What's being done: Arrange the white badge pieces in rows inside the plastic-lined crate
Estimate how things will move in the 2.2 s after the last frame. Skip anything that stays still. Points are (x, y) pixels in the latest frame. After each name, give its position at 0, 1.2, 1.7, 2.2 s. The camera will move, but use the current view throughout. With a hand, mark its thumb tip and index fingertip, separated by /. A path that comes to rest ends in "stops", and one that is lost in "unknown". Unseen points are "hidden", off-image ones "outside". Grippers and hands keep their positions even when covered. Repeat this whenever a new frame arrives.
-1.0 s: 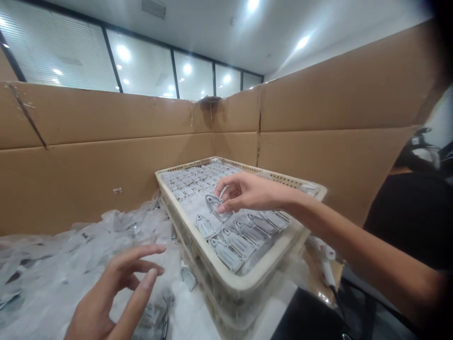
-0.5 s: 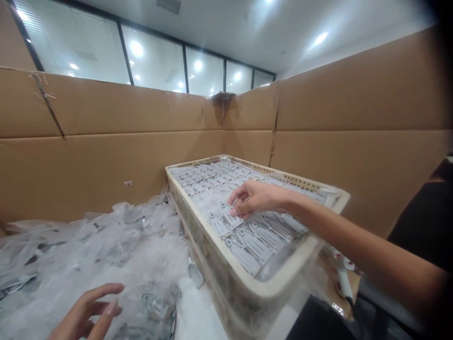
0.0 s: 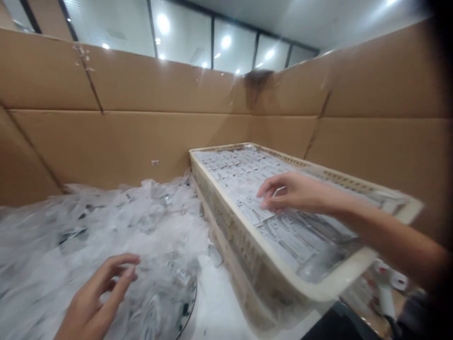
left hand: (132, 274)/(133, 261) (221, 263)/(218, 248) (207, 271)/(212, 263) unknown
right hand: (259, 206)/(260, 201) (275, 191)/(273, 190) (275, 189)/(274, 188) unknown

